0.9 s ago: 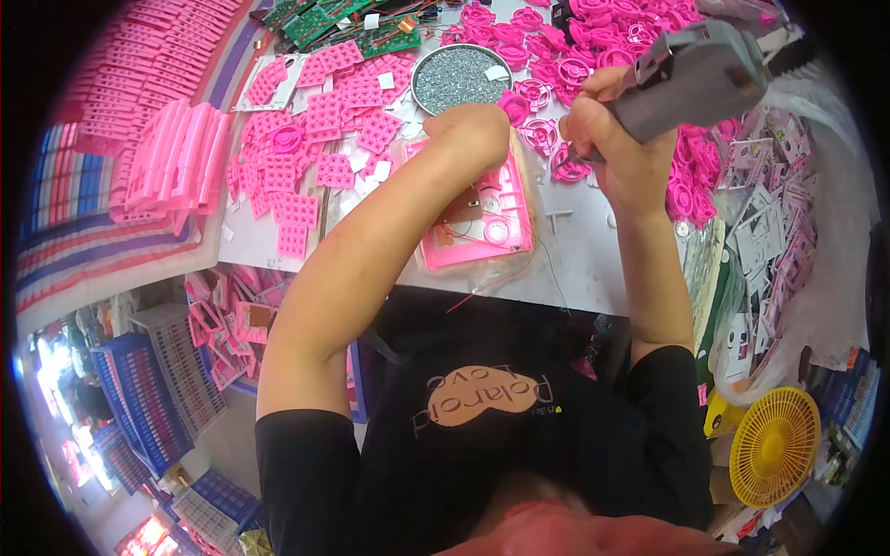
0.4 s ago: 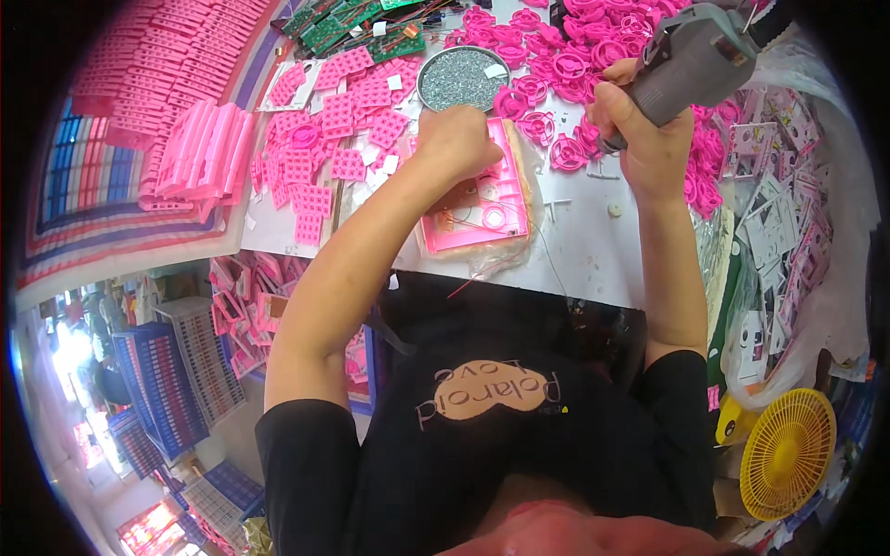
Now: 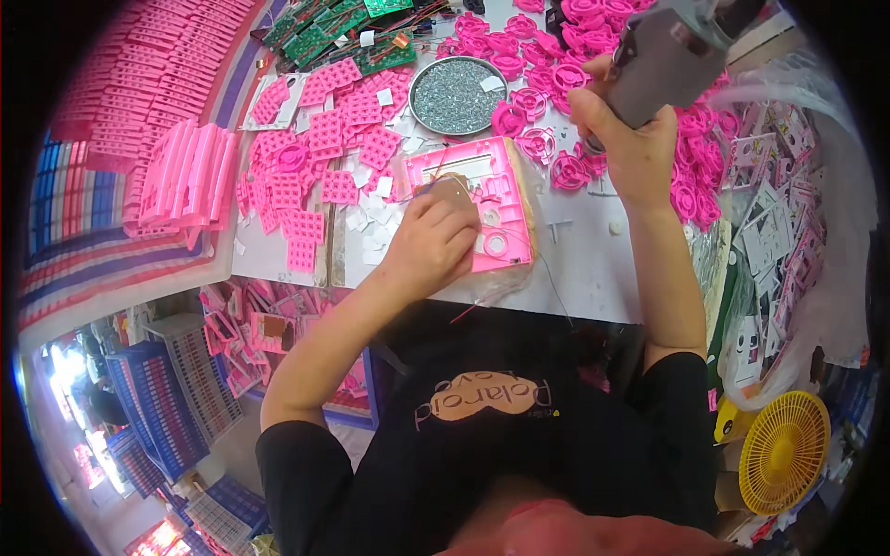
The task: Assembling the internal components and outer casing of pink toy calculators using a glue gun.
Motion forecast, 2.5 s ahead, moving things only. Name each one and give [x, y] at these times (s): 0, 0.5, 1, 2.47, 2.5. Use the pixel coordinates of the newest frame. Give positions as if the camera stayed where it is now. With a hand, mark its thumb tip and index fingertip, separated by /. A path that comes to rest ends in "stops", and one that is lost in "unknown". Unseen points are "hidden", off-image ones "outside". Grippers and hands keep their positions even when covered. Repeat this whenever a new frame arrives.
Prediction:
grey electric screwdriver: [665, 67] outside stops
small black plastic part: hidden hidden hidden [440, 81] [458, 110]
small white plastic piece: hidden [455, 144] [457, 161] [425, 172] [424, 171]
left hand: [470, 245]/[474, 238] [456, 159]/[447, 148] [451, 173]/[446, 170] [416, 176]/[414, 172] [416, 175]/[414, 171]
right hand: [574, 96]/[584, 71] [492, 135]/[476, 115] [469, 172]/[467, 155] [473, 83]/[467, 70] [480, 112]/[476, 98]

